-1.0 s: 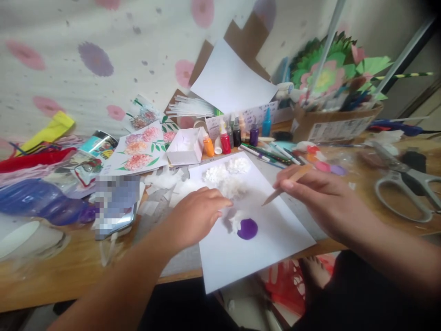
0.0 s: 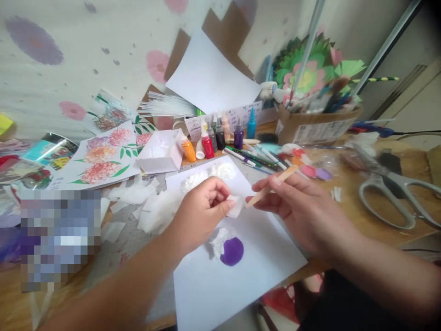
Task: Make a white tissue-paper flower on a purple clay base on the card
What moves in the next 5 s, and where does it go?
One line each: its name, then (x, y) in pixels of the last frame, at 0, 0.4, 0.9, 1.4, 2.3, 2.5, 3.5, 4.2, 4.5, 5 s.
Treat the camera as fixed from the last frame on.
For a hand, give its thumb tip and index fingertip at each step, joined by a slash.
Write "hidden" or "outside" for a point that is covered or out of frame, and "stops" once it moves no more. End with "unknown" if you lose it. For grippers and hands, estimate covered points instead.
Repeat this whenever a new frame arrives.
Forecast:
wooden sculpting stick: (270, 187) (267, 185) (271, 183) (256, 194) (264, 207) (262, 209) (262, 204) (251, 217) (248, 217) (257, 198)
white tissue square: (234, 206) (236, 204) (234, 207) (236, 217) (239, 238) (240, 238) (235, 225) (237, 235) (234, 233) (233, 232)
left hand: (234, 201)/(229, 199) (234, 210)/(231, 191) (230, 210)/(229, 195) (231, 209)/(231, 197) (233, 233)/(241, 237) (234, 232)/(240, 238) (233, 223)/(236, 226) (229, 231)/(232, 238) (227, 230)/(232, 234) (238, 236)/(239, 233)
right hand: (269, 178)/(263, 189) (262, 179)/(257, 190) (267, 175)/(263, 186) (253, 187)/(248, 196) (257, 201)/(268, 220) (256, 204)/(265, 221) (255, 202)/(260, 217) (244, 219)/(243, 231) (242, 221)/(241, 230) (251, 195)/(255, 205)

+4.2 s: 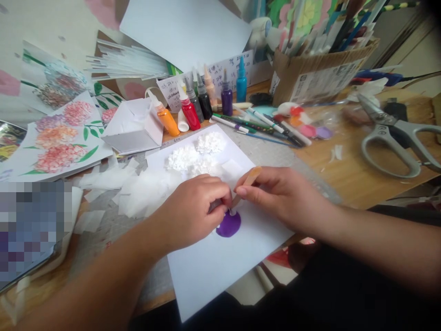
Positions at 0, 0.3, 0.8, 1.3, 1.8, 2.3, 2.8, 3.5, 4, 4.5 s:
wooden sculpting stick: (245, 186) (241, 187) (251, 163) (250, 152) (253, 187) (252, 189) (250, 187) (254, 176) (250, 180) (256, 182)
left hand: (222, 204)/(226, 211) (220, 203)/(225, 206) (232, 208)/(233, 204) (218, 201)/(241, 208) (214, 196)/(227, 204) (227, 208)/(236, 212) (227, 208)/(232, 216) (206, 173)/(207, 173) (166, 179)/(168, 174) (159, 165)/(164, 167)
right hand: (237, 189)/(237, 201) (235, 191)/(235, 201) (244, 160)/(249, 171) (242, 155)/(243, 163) (244, 189)/(247, 202) (243, 188)/(244, 201) (242, 187)/(246, 200) (242, 179)/(247, 189) (239, 176)/(249, 191) (242, 181)/(249, 196)

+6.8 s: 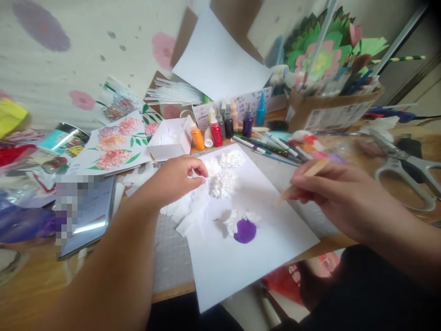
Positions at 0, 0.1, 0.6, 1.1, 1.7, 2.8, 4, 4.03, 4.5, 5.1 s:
wooden sculpting stick: (302, 182) (305, 185) (307, 207) (281, 208) (283, 216) (300, 197) (300, 219) (297, 219) (278, 218) (296, 203)
white tissue square: hidden hidden (201, 186) (261, 228) (257, 227) hidden hidden hidden hidden hidden
white tissue square: hidden hidden hidden hidden hidden (198, 198) (258, 232) (257, 231) (253, 225) (253, 225)
left hand: (203, 179)/(204, 178) (198, 185)/(204, 182) (204, 179)/(205, 182) (260, 229)/(254, 236) (256, 225)/(250, 228) (196, 203)/(202, 198) (252, 230)/(247, 236) (252, 230)/(247, 235) (245, 208)/(237, 211) (196, 199)/(201, 193)
right hand: (290, 176)/(300, 186) (296, 180)/(305, 189) (294, 208)/(298, 217) (273, 210)/(273, 214) (275, 217)/(277, 223) (293, 192)/(300, 208) (288, 218)/(292, 226) (287, 220)/(289, 227) (269, 223)/(268, 226) (287, 198)/(294, 211)

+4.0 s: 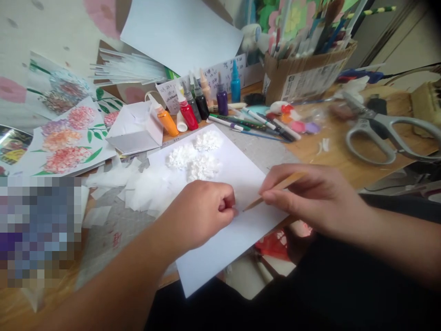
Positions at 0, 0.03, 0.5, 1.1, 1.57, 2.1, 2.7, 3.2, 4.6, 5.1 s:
wooden sculpting stick: (273, 191) (271, 192) (254, 195) (270, 176) (268, 181) (265, 185) (261, 187) (256, 197) (257, 249) (260, 244)
white tissue square: (238, 211) (237, 211) (231, 206) (231, 206) (231, 206) (231, 206) (231, 206) hidden hidden hidden
white tissue square: hidden hidden hidden hidden hidden (175, 181) (183, 193) (217, 222) (216, 246) (230, 245)
left hand: (232, 211)/(228, 218) (232, 211)/(227, 217) (221, 190)/(214, 195) (171, 190)/(177, 182) (169, 185)/(171, 187) (173, 190)/(178, 184) (180, 193)/(181, 197) (211, 220)/(210, 221) (211, 251)/(207, 257) (222, 248)/(210, 248)
right hand: (261, 193)/(266, 200) (260, 195)/(264, 202) (246, 202)/(246, 205) (260, 172)/(269, 184) (256, 179)/(259, 187) (255, 185)/(260, 192) (252, 190)/(257, 195) (245, 205)/(248, 208) (256, 264)/(239, 265) (254, 258)/(246, 264)

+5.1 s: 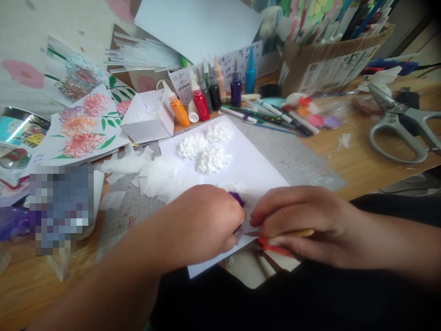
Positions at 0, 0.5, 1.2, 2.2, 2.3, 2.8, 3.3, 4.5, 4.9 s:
wooden sculpting stick: (278, 234) (274, 235) (282, 236) (280, 198) (280, 196) (282, 194) (276, 194) (279, 177) (271, 202)
white tissue square: (243, 234) (242, 235) (245, 226) (246, 210) (246, 208) (247, 206) (249, 199) (245, 205) (245, 205)
left hand: (234, 236)/(223, 235) (237, 253)/(225, 238) (238, 225)/(228, 236) (239, 203)/(231, 216) (242, 203)/(230, 216) (240, 201)/(228, 213) (246, 200)/(229, 213) (195, 180)/(191, 174) (181, 172)/(183, 175)
right hand: (272, 246)/(263, 251) (271, 247)/(260, 249) (274, 247)/(262, 246) (270, 206)/(269, 208) (270, 203)/(266, 204) (270, 199)/(270, 205) (264, 199)/(262, 203) (267, 176)/(276, 192) (263, 208)/(265, 214)

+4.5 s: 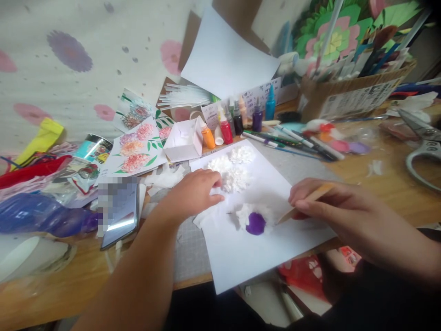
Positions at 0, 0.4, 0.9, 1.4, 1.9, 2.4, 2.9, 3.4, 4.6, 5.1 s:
wooden sculpting stick: (305, 203) (297, 226) (298, 214) (299, 225) (299, 213) (300, 212) (301, 210) (298, 225) (306, 210) (297, 231)
white tissue square: hidden hidden hidden hidden hidden (226, 206) (268, 236) (269, 230) (263, 234) (263, 234)
left hand: (222, 197)/(218, 191) (210, 189)/(211, 192) (256, 230)/(258, 229) (217, 198)/(211, 191) (222, 193)/(213, 192) (221, 201)/(221, 206) (259, 228)/(260, 237) (260, 225)/(260, 232) (220, 205)/(219, 194) (227, 202)/(228, 204)
right hand: (293, 202)/(302, 217) (290, 231)/(292, 237) (289, 217)/(293, 225) (292, 230)/(291, 234) (288, 219)/(290, 225) (289, 217)/(292, 223) (293, 213)/(297, 220) (291, 227)/(287, 233) (298, 215)/(295, 216) (287, 236)/(279, 239)

